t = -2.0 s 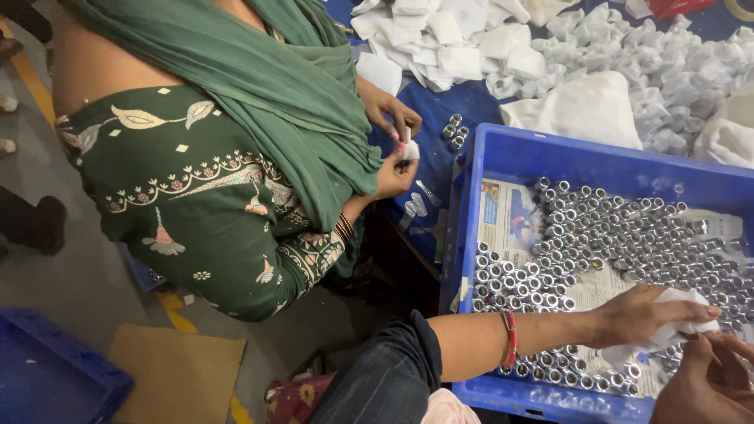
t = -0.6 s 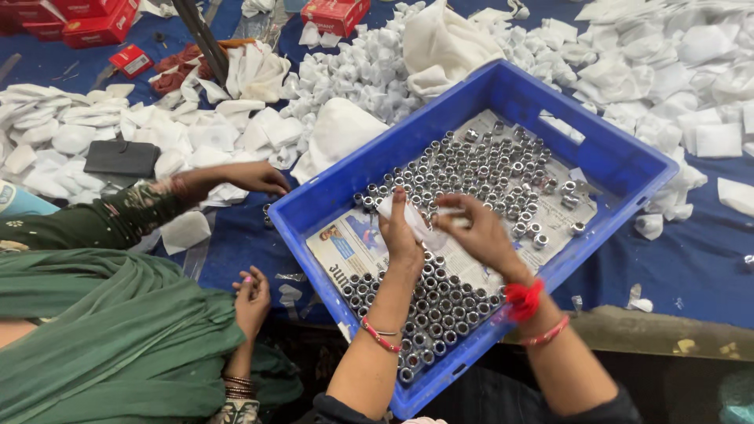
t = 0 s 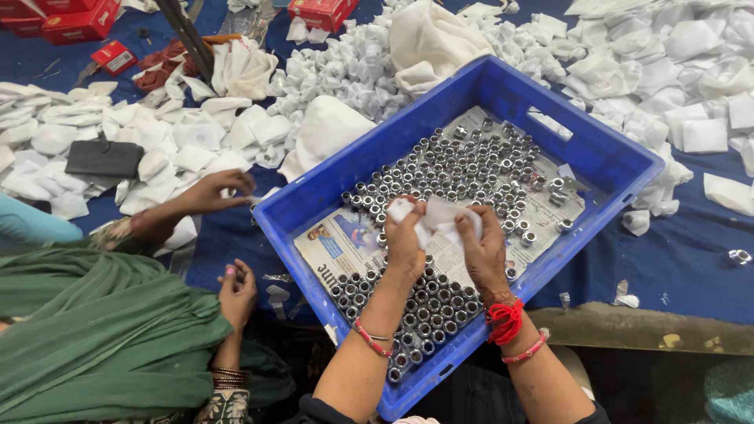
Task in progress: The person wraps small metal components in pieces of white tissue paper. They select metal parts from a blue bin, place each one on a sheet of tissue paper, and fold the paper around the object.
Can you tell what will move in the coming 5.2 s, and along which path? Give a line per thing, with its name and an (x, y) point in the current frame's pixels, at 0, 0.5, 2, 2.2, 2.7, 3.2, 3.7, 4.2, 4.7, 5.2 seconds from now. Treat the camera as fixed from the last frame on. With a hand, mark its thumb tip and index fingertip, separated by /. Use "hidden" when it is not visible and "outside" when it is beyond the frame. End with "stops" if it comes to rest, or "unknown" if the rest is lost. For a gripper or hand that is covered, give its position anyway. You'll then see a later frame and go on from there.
bunch of white tissue pieces: (402, 212) (423, 219) (388, 202) (356, 200) (364, 203) (372, 204) (382, 208) (399, 206) (420, 213) (442, 232)
white tissue wrapper: (449, 217) (463, 210) (425, 194) (388, 181) (389, 183) (399, 186) (409, 189) (427, 192) (450, 200) (479, 224)
small chrome fitting: hidden hidden hidden hidden hidden hidden (441, 216) (465, 207) hidden hidden
left hand: (420, 207)/(413, 200) (445, 216)/(448, 209) (405, 192)/(405, 187) (373, 187)/(370, 183) (379, 186)/(377, 184) (388, 187)/(385, 187) (395, 191)/(396, 189) (410, 192)/(414, 189) (450, 212)/(446, 195) (468, 246)/(465, 217)
right hand: (460, 216)/(463, 214) (458, 219)/(465, 219) (464, 202)/(462, 201) (484, 169)/(484, 170) (477, 202)/(472, 194) (458, 206)/(463, 192) (448, 221)/(446, 209) (470, 221)/(474, 209) (462, 240)/(490, 193) (482, 230)/(521, 191)

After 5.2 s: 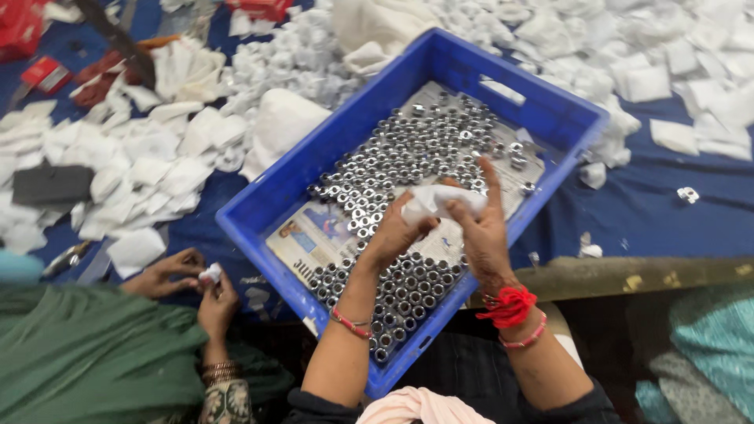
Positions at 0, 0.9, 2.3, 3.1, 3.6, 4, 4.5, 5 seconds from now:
bunch of white tissue pieces: (413, 212) (395, 212) hidden hidden (343, 199) (353, 198) (357, 192) (378, 204)
white tissue wrapper: (448, 199) (433, 206) (420, 211) (416, 209) hidden hidden hidden hidden
left hand: (440, 222)/(434, 194) (422, 208)/(421, 197) (426, 205)/(431, 210) (426, 205)/(427, 194) (338, 179)/(349, 181) (337, 176)/(347, 178) (365, 175)/(364, 175) (392, 185)/(383, 178)
right hand: (451, 205)/(484, 161) (436, 220)/(456, 190) (427, 208)/(441, 207) (434, 205)/(422, 204) (404, 202)/(403, 200) (376, 198)/(374, 183) (379, 210)/(377, 195) (407, 184)/(410, 162)

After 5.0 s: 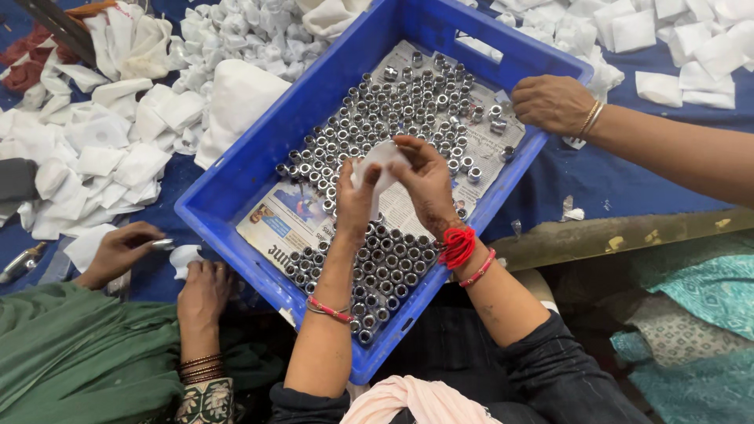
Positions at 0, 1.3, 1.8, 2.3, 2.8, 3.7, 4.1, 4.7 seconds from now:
bunch of white tissue pieces: (363, 188) (339, 182) (332, 177) (343, 180) (340, 171) (324, 173) (330, 174) (306, 175)
white tissue wrapper: (382, 159) (371, 167) (370, 163) (376, 170) (371, 128) (313, 134) (323, 137) (291, 138)
left hand: (377, 168)/(367, 160) (374, 174)/(359, 178) (370, 172)/(355, 175) (370, 182)/(357, 174) (366, 154)/(363, 160) (298, 135)/(302, 129) (309, 139)/(309, 131) (277, 139)/(280, 134)
right hand: (393, 166)/(396, 142) (397, 165)/(391, 157) (378, 177)/(386, 169) (374, 185)/(378, 169) (387, 158)/(375, 143) (378, 156)/(370, 157) (365, 165)/(366, 163) (346, 123)/(343, 112)

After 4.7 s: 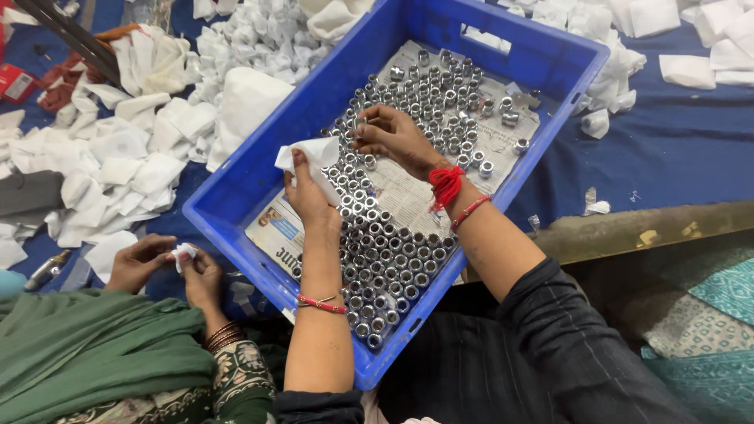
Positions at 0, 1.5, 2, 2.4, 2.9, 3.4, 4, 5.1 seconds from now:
bunch of white tissue pieces: (325, 187) (324, 177) (326, 171) (329, 171) (337, 185) (342, 185) hidden hidden
white tissue wrapper: (309, 153) (321, 136) (361, 112) (354, 134) (337, 152) (330, 155) (322, 153) (328, 151)
left hand: (295, 154)/(298, 150) (340, 158)/(329, 144) (348, 154)/(322, 130) (354, 155)/(338, 138) (322, 147)/(332, 144) (323, 152)/(334, 155) (323, 147)/(322, 146) (313, 147)/(302, 143)
right hand: (360, 133)/(357, 123) (351, 139)/(333, 141) (370, 114)/(358, 109) (350, 146)/(347, 137) (344, 162)/(337, 149) (350, 168)/(331, 152) (336, 156)/(338, 148) (335, 162)/(318, 148)

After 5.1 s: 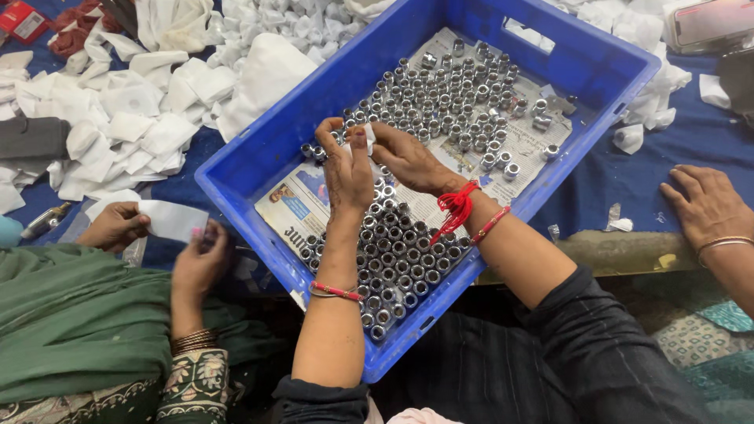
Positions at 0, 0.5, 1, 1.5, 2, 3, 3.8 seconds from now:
bunch of white tissue pieces: hidden (363, 154) (347, 151) (338, 158) (336, 150) (343, 150) (347, 152)
white tissue wrapper: (366, 137) (391, 119) (390, 135) hidden hidden hidden hidden
white tissue wrapper: hidden hidden hidden hidden hidden (388, 95) (376, 125)
left hand: (354, 130)/(341, 124) (383, 134)/(376, 131) (361, 125)/(358, 131) (299, 130)/(322, 133) (319, 130)/(318, 132) (353, 147)/(351, 123) (376, 134)/(368, 145)
right hand: (371, 149)/(356, 132) (398, 120)/(382, 108) (395, 140)/(384, 127) (384, 9)/outside (349, 162)/(345, 150) (411, 88)/(404, 89) (369, 131)/(368, 98)

